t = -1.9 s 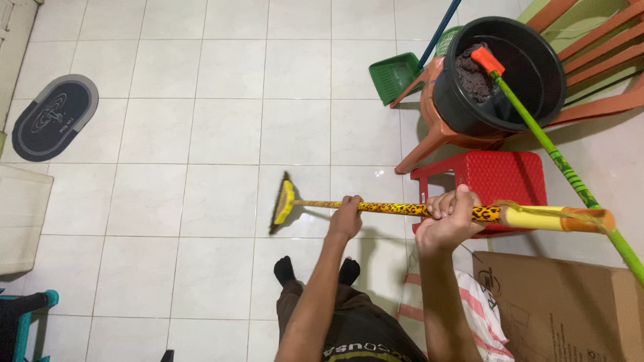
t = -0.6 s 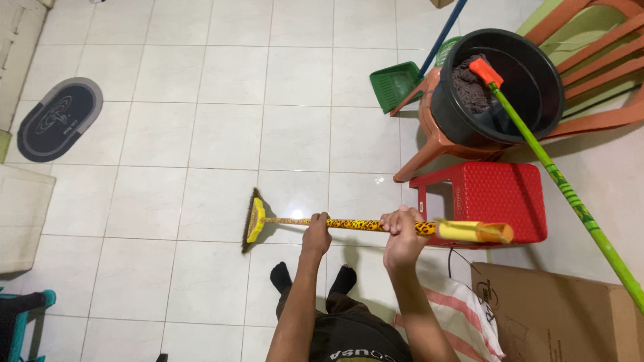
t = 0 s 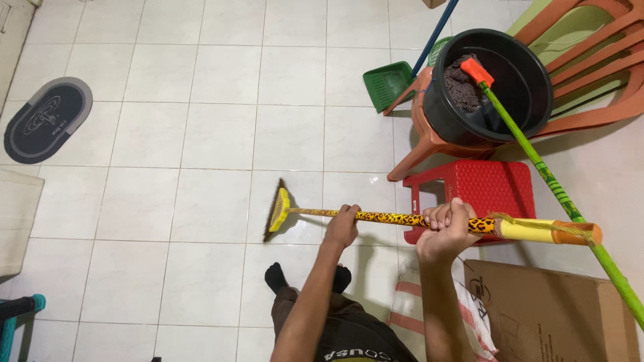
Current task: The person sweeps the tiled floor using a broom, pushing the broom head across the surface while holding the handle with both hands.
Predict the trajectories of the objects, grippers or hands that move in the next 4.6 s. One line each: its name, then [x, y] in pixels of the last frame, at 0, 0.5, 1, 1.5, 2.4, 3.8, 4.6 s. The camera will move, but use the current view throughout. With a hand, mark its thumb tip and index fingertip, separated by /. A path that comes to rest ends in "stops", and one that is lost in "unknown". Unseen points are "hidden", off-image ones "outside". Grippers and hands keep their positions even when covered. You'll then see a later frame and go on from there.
yellow broom with leopard-print handle: [367, 216] [340, 227] [375, 219] [331, 238] [306, 255] [354, 235] [372, 231]
left hand: [355, 219]/[359, 212] [326, 234]/[330, 224] [362, 221]/[364, 216] [319, 242]/[322, 233] [298, 252]/[303, 244] [340, 234]/[346, 228] [359, 232]/[360, 226]
right hand: [456, 202]/[452, 224] [403, 214]/[405, 232] [471, 204]/[469, 227] [403, 227]/[400, 248] [357, 255]/[353, 276] [445, 235]/[439, 257] [456, 233]/[452, 256]

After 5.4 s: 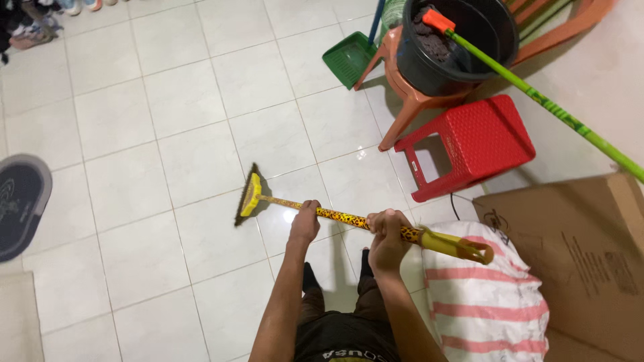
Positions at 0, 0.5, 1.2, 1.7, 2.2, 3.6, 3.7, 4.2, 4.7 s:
yellow broom with leopard-print handle: [327, 213] [362, 225] [354, 227] [359, 215] [371, 229] [361, 230] [352, 230] [339, 219] [406, 195]
left hand: [312, 216]/[317, 209] [348, 226]/[355, 220] [339, 227]/[347, 219] [344, 215]/[352, 209] [356, 228]/[363, 224] [348, 232]/[354, 224] [341, 232]/[345, 224] [325, 224]/[327, 215] [384, 202]/[388, 194]
right hand: [391, 211]/[388, 232] [459, 242]/[445, 266] [427, 247]/[414, 265] [446, 244]/[434, 258] [449, 250]/[431, 266] [462, 233]/[449, 261] [451, 229]/[441, 256] [403, 203]/[404, 225] [512, 167]/[505, 194]

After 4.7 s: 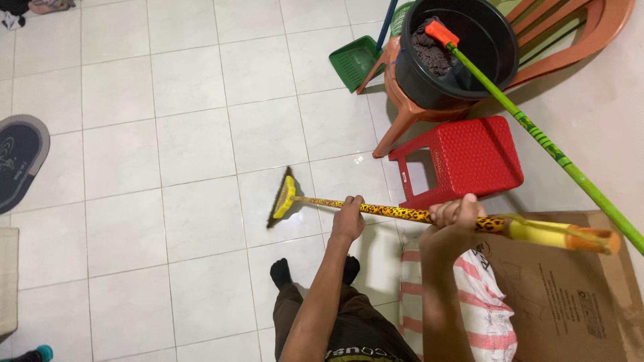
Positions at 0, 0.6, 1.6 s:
yellow broom with leopard-print handle: [371, 209] [351, 211] [352, 211]
left hand: [356, 213]/[361, 205] [333, 217]/[337, 208] [331, 219]/[334, 210]
right hand: [470, 196]/[459, 223] [424, 190]/[420, 213] [425, 190]/[425, 211]

